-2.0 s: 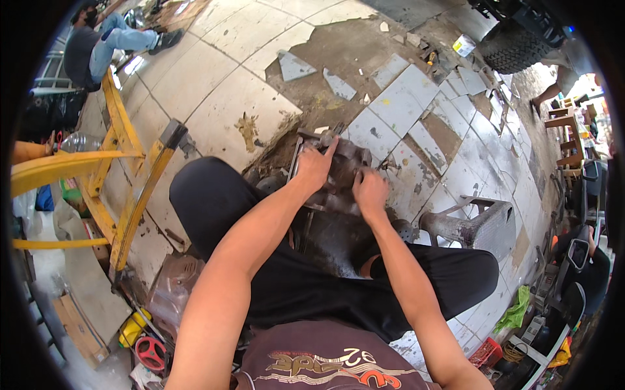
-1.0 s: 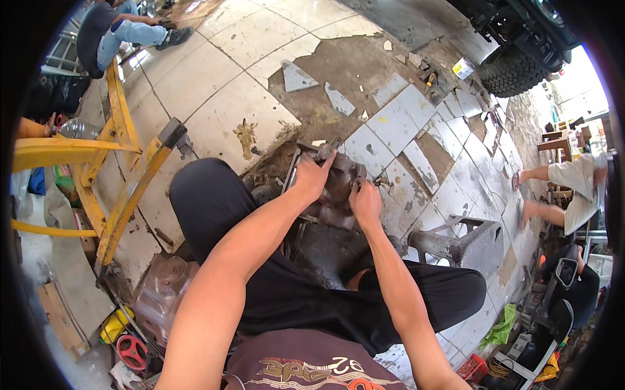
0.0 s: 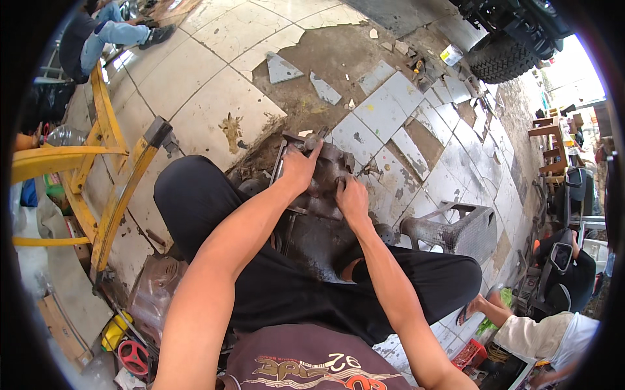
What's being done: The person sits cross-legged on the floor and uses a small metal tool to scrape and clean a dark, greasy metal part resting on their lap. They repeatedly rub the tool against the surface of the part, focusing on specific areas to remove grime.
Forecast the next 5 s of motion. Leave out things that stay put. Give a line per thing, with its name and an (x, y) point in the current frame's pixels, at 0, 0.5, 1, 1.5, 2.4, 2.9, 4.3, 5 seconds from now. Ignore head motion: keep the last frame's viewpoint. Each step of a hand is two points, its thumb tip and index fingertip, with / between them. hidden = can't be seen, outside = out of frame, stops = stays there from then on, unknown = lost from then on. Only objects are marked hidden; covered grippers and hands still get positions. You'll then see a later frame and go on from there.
small metal scraping tool: (341, 182) (344, 183) (345, 172) (342, 175) (342, 178) (344, 173) stops

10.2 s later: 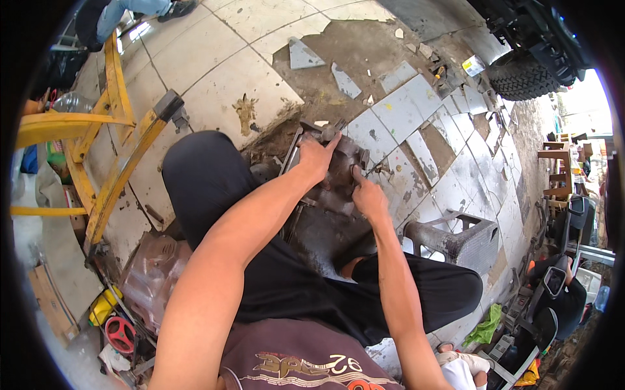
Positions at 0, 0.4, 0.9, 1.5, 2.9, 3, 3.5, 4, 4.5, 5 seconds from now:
small metal scraping tool: (355, 173) (358, 178) (397, 172) (395, 161) (365, 182) (366, 181) (364, 178) (362, 175) stops
left hand: (325, 190)/(339, 132) (327, 190)/(340, 132) (350, 169)/(351, 150) (365, 249)/(360, 236) (329, 192)/(336, 159) stops
right hand: (361, 188)/(356, 170) (369, 195)/(356, 174) (415, 196)/(401, 170) (411, 185)/(404, 168) (359, 186)/(365, 185) (360, 183)/(366, 182) (361, 182)/(363, 175) stops

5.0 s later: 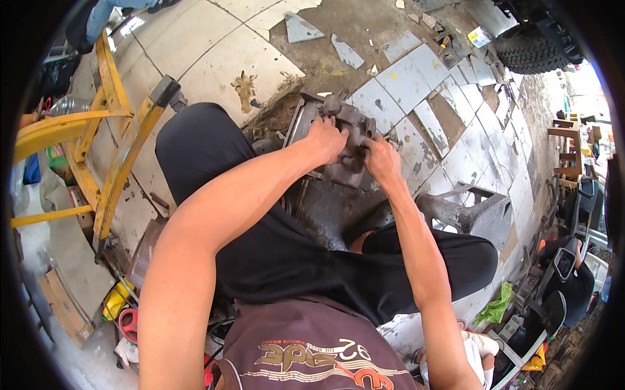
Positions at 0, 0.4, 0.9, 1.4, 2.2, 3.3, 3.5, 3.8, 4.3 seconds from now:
small metal scraping tool: (364, 144) (367, 147) (367, 146) (367, 146) (368, 147) (365, 150) (364, 148) (398, 163) (406, 146)
left hand: (335, 161)/(339, 130) (333, 161)/(339, 130) (332, 160)/(339, 128) (332, 164)/(339, 131) (334, 162)/(340, 131) (334, 161)/(337, 130) (333, 160)/(336, 133) (339, 158)/(337, 128) (380, 215)/(367, 187)
right hand: (369, 155)/(364, 146) (369, 152)/(365, 146) (368, 152)/(362, 148) (367, 153)/(363, 146) (365, 151)/(363, 147) (369, 152)/(364, 146) (365, 157)/(361, 150) (408, 176)/(396, 163) (421, 161)/(411, 147)

